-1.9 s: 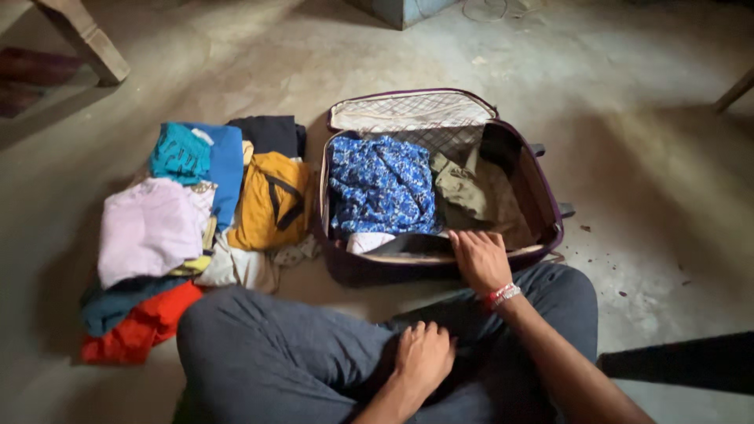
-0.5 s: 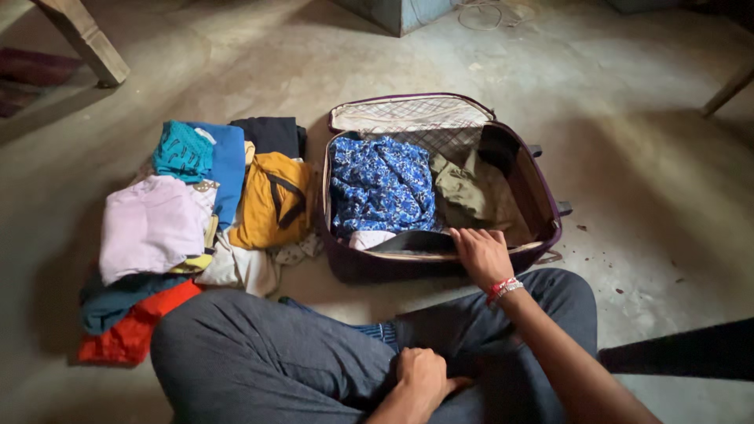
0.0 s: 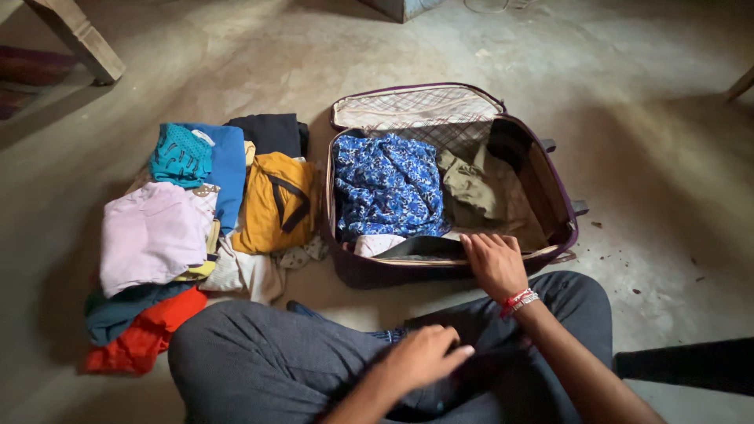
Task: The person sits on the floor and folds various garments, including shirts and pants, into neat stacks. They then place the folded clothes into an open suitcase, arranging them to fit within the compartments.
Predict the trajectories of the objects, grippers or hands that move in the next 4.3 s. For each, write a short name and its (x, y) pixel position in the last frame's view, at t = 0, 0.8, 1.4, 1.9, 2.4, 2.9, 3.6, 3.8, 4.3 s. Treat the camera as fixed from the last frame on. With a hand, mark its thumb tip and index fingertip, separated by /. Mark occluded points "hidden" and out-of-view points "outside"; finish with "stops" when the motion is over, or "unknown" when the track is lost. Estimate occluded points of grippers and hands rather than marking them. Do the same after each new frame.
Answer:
mustard yellow shirt with dark trim: (275, 203) (275, 203) (275, 203) (266, 194) (265, 192) (265, 172) (322, 139) (361, 161) (377, 175)
left hand: (470, 352)/(453, 343) (308, 255)/(301, 248) (284, 235)/(281, 199) (284, 226)/(277, 194) (282, 219)/(271, 195) (267, 191)/(250, 181) (311, 172)/(292, 151) (347, 180)/(332, 159) (363, 199)/(351, 177)
right hand: (464, 243)/(469, 246) (459, 237)/(462, 238) (455, 233)/(462, 243) stops

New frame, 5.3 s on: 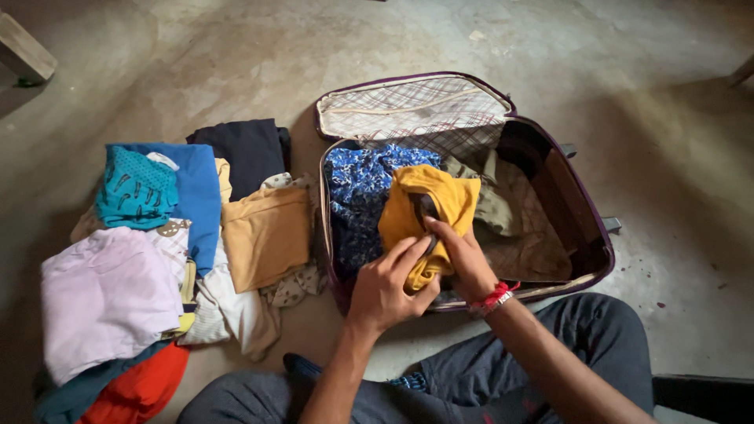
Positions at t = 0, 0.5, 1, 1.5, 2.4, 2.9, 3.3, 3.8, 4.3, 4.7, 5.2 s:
mustard yellow shirt with dark trim: (429, 214) (498, 193) (514, 217) (510, 246) (506, 250) (484, 254) (481, 252) (509, 256) stops
left hand: (436, 277)/(427, 237) (410, 246)/(411, 232) (405, 243)/(406, 230) (403, 239)/(402, 213) (405, 242)/(405, 219) (403, 241)/(405, 220) (403, 242)/(404, 219) (400, 241)/(401, 219) (398, 242)/(397, 222) (397, 244)/(396, 222) (302, 235)/(292, 219)
right hand: (433, 221)/(434, 203) (514, 193)/(506, 180) (538, 212)/(523, 207) (520, 237)/(515, 247) (511, 221)/(507, 203) (493, 268)/(482, 239) (492, 273)/(479, 234) (474, 258)/(473, 234) (458, 259)/(473, 213) (461, 267)/(460, 246) (467, 267)/(466, 256)

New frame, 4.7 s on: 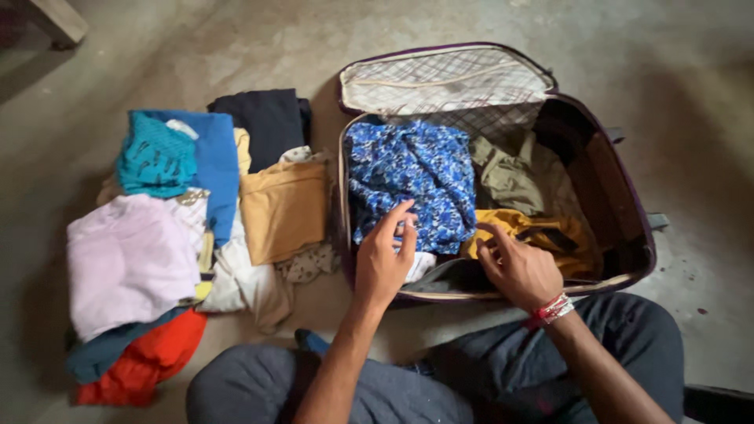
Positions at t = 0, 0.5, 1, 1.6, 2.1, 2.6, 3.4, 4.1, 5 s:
tan folded garment: (284, 210) (284, 210) (284, 210) (276, 202) (262, 175) (252, 158) (334, 191) (368, 202) (377, 205)
left hand: (412, 220)/(412, 197) (316, 205)/(307, 187) (328, 226)/(295, 204) (295, 214)/(292, 212) (272, 191)/(252, 184) (266, 176)/(250, 172) (365, 203)/(361, 203) (392, 213)/(389, 210) (402, 219)/(396, 212)
right hand: (478, 248)/(480, 226) (485, 248)/(485, 237) (486, 249)/(486, 241) (485, 250)/(487, 244) (486, 248)/(488, 243) (483, 246)/(487, 243) (481, 246)/(487, 244) (485, 250)/(479, 232) (474, 253)/(479, 227)

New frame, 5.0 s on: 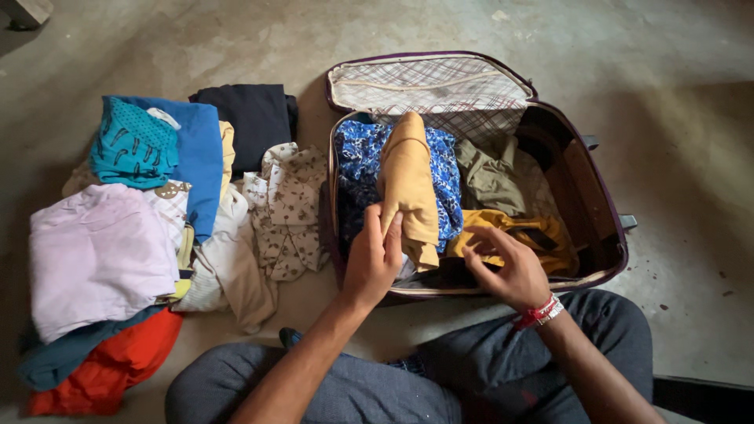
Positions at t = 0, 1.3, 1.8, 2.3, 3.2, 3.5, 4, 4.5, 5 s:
tan folded garment: (409, 188) (426, 191) (520, 185) (544, 161) (524, 164) (522, 166) (515, 166) (515, 160) (518, 166)
left hand: (399, 219)/(393, 213) (391, 211)/(396, 199) (385, 209)/(391, 197) (385, 209)/(391, 196) (393, 207)/(398, 197) (393, 209)/(398, 197) (394, 211)/(400, 198) (396, 209)/(400, 197) (401, 206)/(405, 195)
right hand: (466, 254)/(470, 229) (458, 228)/(466, 189) (535, 209)/(527, 190) (558, 177)/(544, 161) (542, 180)/(533, 175) (547, 184)/(540, 183) (512, 191)/(547, 153) (496, 190)/(510, 158) (501, 197)/(501, 177)

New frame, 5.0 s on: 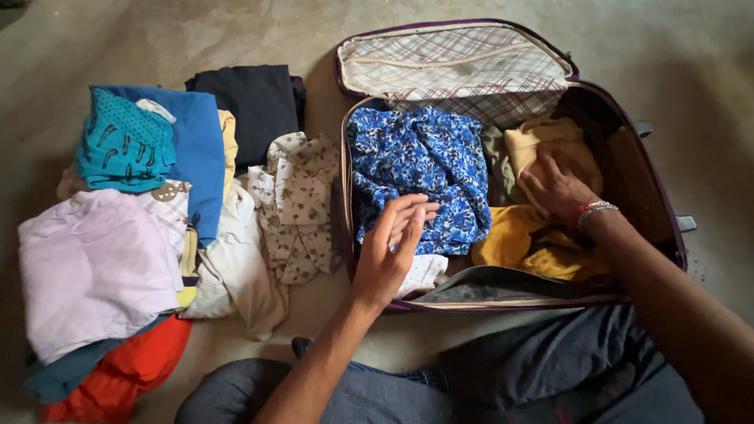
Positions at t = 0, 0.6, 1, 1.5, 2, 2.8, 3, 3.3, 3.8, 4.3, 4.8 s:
tan folded garment: (551, 159) (562, 173) stops
cream floral-print garment: (297, 206) (297, 206) (297, 206) (297, 206) (297, 206) (306, 197) (300, 194) (292, 188) (270, 176) (284, 234) (463, 230)
left hand: (421, 215)/(426, 200) (419, 216)/(424, 200) (424, 217)/(427, 200) (339, 182)/(335, 164) (331, 227)/(286, 189) (309, 220)/(291, 187) (306, 217)/(286, 188) (295, 191)/(279, 178) (294, 160)/(269, 135) (356, 178)/(336, 121) (460, 252)/(440, 173)
right hand: (528, 189)/(528, 166) (525, 200)/(530, 176) (485, 239)/(485, 216) (472, 266)/(466, 249) (476, 268)/(469, 244) (475, 263)/(466, 246) (473, 264)/(466, 245) (472, 263)/(465, 248) (470, 261)/(464, 246) (466, 260)/(460, 246) (392, 323)/(377, 290)

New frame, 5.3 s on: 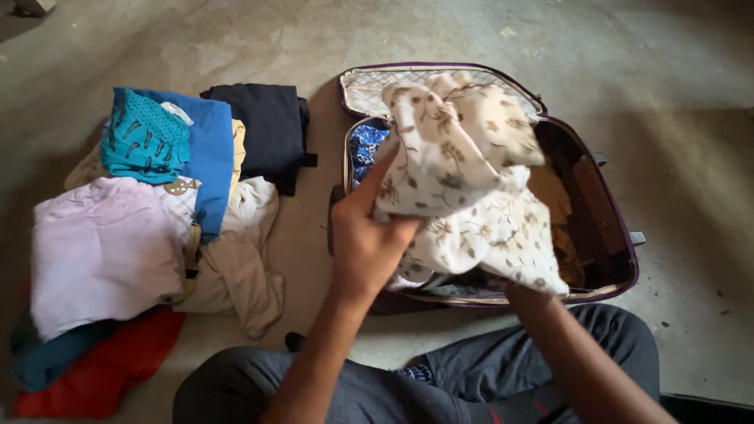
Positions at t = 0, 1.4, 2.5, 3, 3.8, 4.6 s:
cream floral-print garment: (465, 183) (532, 206) (564, 217) (556, 221) stops
left hand: (429, 206)/(404, 145) (456, 228)/(456, 214) (443, 229)/(446, 218) stops
right hand: (479, 195)/(460, 181) (576, 186)/(552, 184) (581, 218)/(585, 199) (575, 222)/(610, 201) (539, 249)/(542, 216) (506, 248)/(509, 220)

